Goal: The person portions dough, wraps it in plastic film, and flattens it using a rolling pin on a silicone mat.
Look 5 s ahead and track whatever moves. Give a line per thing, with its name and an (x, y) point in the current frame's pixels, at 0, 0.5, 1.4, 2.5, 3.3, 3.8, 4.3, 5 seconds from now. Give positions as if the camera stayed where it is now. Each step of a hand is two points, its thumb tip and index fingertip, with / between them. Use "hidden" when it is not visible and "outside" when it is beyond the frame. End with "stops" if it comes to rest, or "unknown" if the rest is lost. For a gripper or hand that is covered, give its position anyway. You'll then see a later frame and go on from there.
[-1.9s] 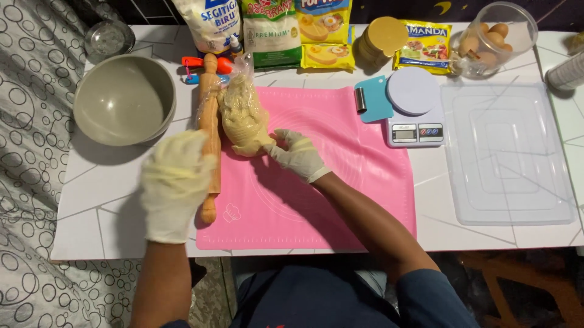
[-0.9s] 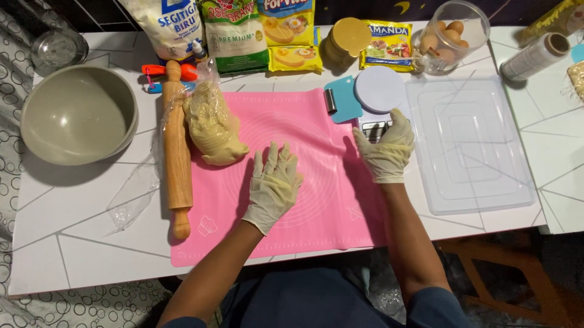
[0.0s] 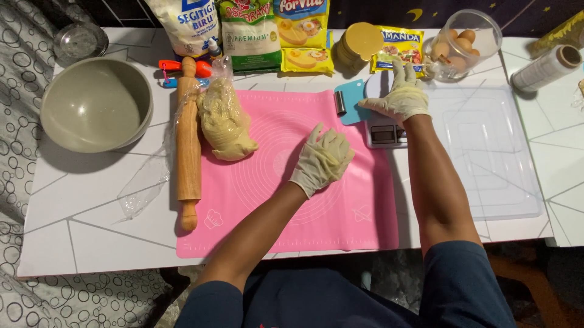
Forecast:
blue plastic dough scraper: (352, 101) (352, 101) (352, 101) (350, 131) (308, 157) (307, 172) (301, 151) (233, 150)
small metal cylinder: (339, 103) (339, 103) (339, 103) (331, 97) (357, 100) stops
left hand: (351, 149)/(342, 149) (358, 157)/(355, 129) (254, 163)/(261, 154) (331, 125)/(338, 106) (243, 131)/(219, 129) (247, 174)/(251, 150) (253, 173)/(254, 159) (213, 158)/(214, 151)
right hand: (360, 104)/(399, 58) (368, 98)/(399, 55) (328, 114)/(326, 109) (359, 118)/(352, 114) (305, 159)/(297, 114) (305, 165)/(300, 156) (313, 153)/(305, 151) (244, 146)/(247, 146)

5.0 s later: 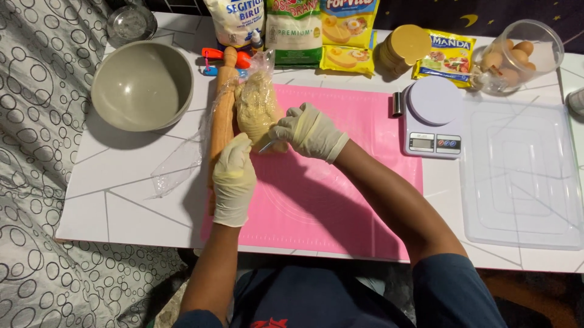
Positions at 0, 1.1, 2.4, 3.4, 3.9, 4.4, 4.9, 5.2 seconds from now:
blue plastic dough scraper: (270, 144) (266, 153) (285, 170) (315, 119) stops
small dough piece: hidden hidden (277, 170) (280, 174) (269, 167) (326, 159) (351, 156) (351, 156)
left hand: (247, 149)/(249, 143) (264, 146)/(260, 115) (247, 112)/(256, 94) (277, 202)/(282, 193) (268, 183)/(267, 175) (274, 180)/(270, 172) (280, 181)/(280, 177) (282, 180)/(283, 176)
right hand: (278, 140)/(281, 141) (277, 150)/(277, 147) (298, 158)/(285, 163) (321, 121)/(324, 99) (290, 185)/(259, 169) (323, 172)/(317, 150) (391, 153)/(398, 148) (432, 172)/(442, 148)

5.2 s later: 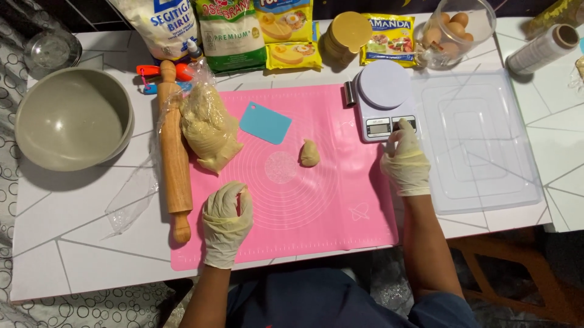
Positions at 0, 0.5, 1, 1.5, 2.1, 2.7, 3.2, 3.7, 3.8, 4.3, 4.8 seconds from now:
small dough piece: (309, 154) (309, 154) (305, 157) (300, 158) (311, 154) (280, 159) (376, 85) (380, 83) stops
left hand: (243, 191)/(243, 187) (246, 191)/(244, 186) (249, 194)/(247, 180) (261, 163)/(264, 150) (247, 169)/(252, 157) (193, 160)/(183, 150) (204, 162)/(194, 150) (204, 149)/(192, 136) (202, 148)/(191, 136) (205, 147)/(201, 137) (223, 151)/(218, 133)
right hand: (391, 154)/(396, 129) (384, 158)/(389, 138) (305, 168)/(298, 140) (294, 166)/(289, 145) (309, 160)/(298, 149) (282, 161)/(260, 151) (369, 83)/(376, 72) (378, 75)/(380, 68) (386, 71)/(388, 61) (352, 111)/(351, 122) (305, 156)/(303, 159)

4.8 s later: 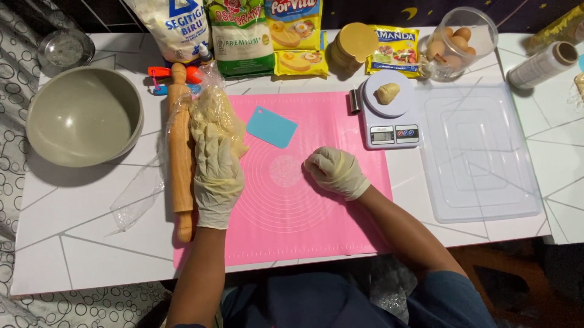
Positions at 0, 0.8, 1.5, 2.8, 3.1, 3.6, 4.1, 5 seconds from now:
blue plastic dough scraper: (271, 127) (271, 127) (267, 128) (217, 172) (219, 177) (230, 161) (225, 170) (284, 145)
left hand: (231, 155)/(227, 138) (228, 157)/(229, 138) (209, 157)/(214, 142) (222, 145)/(210, 112) (221, 139)/(209, 111) (219, 137)/(208, 111) (219, 138)/(209, 111) (249, 141)/(250, 132)
right hand: (311, 163)/(309, 165) (312, 162)/(310, 161) (263, 155)/(286, 121) (239, 166)/(225, 163) (242, 169)/(226, 169) (248, 148)/(237, 154) (240, 156)/(229, 163) (284, 158)/(279, 140)

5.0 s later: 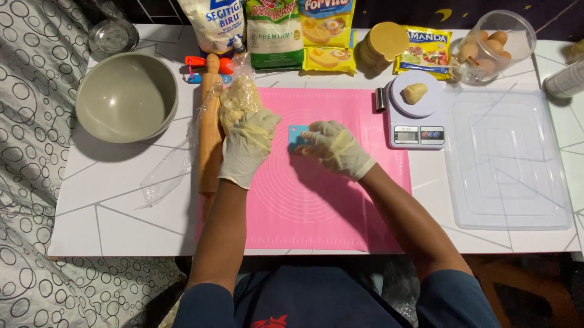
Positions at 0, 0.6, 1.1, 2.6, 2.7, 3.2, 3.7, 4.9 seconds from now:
blue plastic dough scraper: (305, 138) (309, 141) (309, 141) (309, 141) (308, 141) (286, 140) (260, 147) (314, 141)
large lump of dough: (241, 108) (241, 108) (241, 108) (248, 110) (248, 110) (248, 117) (245, 115) (242, 119)
small dough piece: (302, 150) (320, 152) (417, 92) stops
left hand: (272, 131)/(273, 123) (285, 153)/(289, 145) (281, 151)/(289, 142) (256, 128)/(247, 108) (248, 127)/(244, 108) (251, 131)/(244, 111) (254, 132)/(245, 112) (288, 155)/(293, 147)
right hand: (304, 150)/(300, 133) (330, 159)/(317, 140) (412, 87)/(425, 81) (311, 153)/(313, 126) (316, 158)/(319, 127) (294, 139)/(290, 137) (268, 135)/(264, 137) (300, 162)/(306, 156)

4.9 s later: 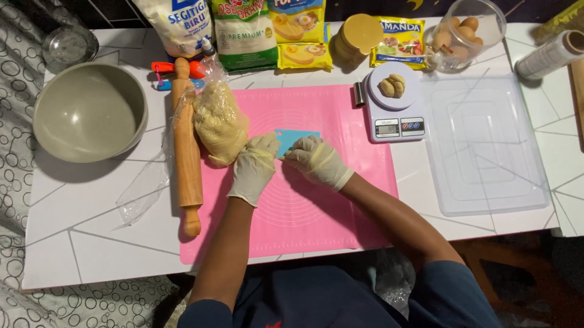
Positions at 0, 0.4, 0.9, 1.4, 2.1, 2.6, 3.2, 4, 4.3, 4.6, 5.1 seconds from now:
blue plastic dough scraper: (297, 141) (297, 141) (297, 141) (297, 141) (297, 141) (298, 143) (301, 107) (286, 90) (265, 119) (232, 141) (235, 143)
tiny dough piece: (287, 158) (326, 142) (399, 76) stops
left hand: (272, 157)/(276, 148) (269, 157)/(275, 141) (270, 159)/(280, 139) (270, 163)/(279, 141) (273, 161)/(276, 145) (279, 156)/(279, 142) (284, 151)/(284, 135) (284, 157)/(283, 149) (294, 166)/(293, 156) (296, 170)/(293, 162) (298, 174)/(295, 160)
right hand: (285, 164)/(290, 158) (326, 147)/(325, 141) (402, 82)/(405, 70) (323, 152)/(319, 143) (303, 161)/(308, 124) (304, 166)/(313, 134) (317, 115)/(319, 101) (307, 90)/(305, 81) (287, 103)/(277, 98) (249, 113)/(236, 119) (254, 120)/(238, 123)

